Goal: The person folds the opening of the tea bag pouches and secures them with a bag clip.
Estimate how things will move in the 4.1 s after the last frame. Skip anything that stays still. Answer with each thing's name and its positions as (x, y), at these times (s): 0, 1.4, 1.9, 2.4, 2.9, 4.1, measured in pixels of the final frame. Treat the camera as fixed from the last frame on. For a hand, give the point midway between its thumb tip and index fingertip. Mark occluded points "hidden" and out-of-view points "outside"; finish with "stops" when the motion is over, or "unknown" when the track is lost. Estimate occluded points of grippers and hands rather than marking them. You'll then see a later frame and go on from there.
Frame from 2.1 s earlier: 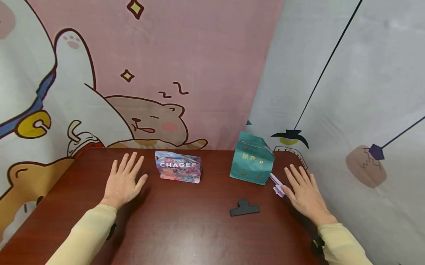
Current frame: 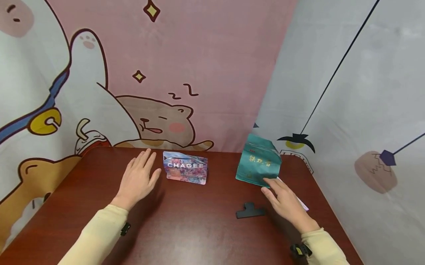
left hand: (161, 162) (175, 158) (182, 157) (184, 157) (188, 157) (191, 157)
right hand: (268, 185) (244, 178) (238, 178) (231, 177) (225, 175) (215, 168)

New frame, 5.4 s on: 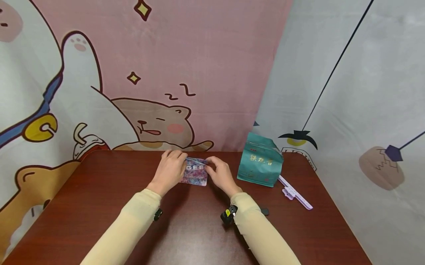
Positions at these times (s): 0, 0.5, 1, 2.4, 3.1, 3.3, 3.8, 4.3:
left hand: (191, 159) (190, 159) (193, 160) (196, 164) (198, 165) stops

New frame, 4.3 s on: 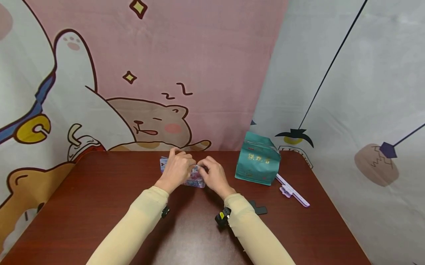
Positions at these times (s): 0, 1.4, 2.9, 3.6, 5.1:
right hand: (202, 168) (206, 168) (209, 168) (213, 168) (243, 188)

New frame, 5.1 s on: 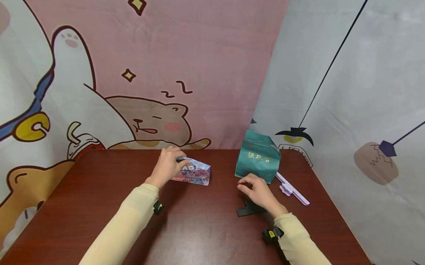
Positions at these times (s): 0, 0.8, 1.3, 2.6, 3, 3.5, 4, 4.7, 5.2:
black bag clip: (251, 210) (251, 210) (250, 211) (246, 208) (245, 207) (243, 206) (241, 206) (236, 198) (232, 192)
right hand: (242, 186) (249, 199) (251, 204) (251, 201) (249, 197) (248, 199) (246, 197) (243, 190) (239, 183)

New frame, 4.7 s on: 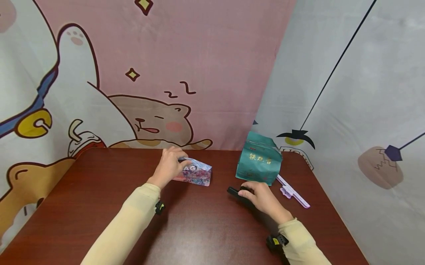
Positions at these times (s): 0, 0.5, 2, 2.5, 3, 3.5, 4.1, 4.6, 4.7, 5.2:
black bag clip: (240, 197) (237, 190) (229, 175) (227, 174) (224, 172) (221, 171) (219, 170) (217, 169) stops
right hand: (244, 192) (241, 185) (234, 171) (232, 170) (229, 168) (226, 167) (224, 167) (222, 166) stops

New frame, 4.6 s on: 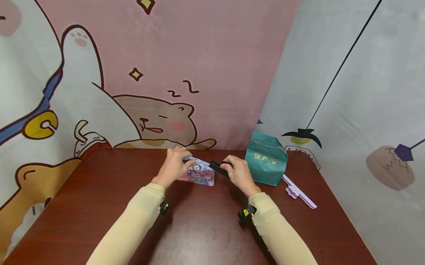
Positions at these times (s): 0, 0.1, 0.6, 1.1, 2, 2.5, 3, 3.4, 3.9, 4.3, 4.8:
black bag clip: (221, 169) (221, 170) (219, 168) (217, 167) (212, 166) (209, 165) (208, 165) (208, 165) (206, 164) stops
left hand: (199, 163) (199, 162) (199, 162) (200, 162) (199, 162) (199, 163) (200, 162) (196, 158) (195, 158) (195, 157) (190, 156)
right hand: (226, 166) (225, 165) (224, 164) (222, 164) (217, 162) (214, 161) (213, 161) (213, 161) (211, 160) stops

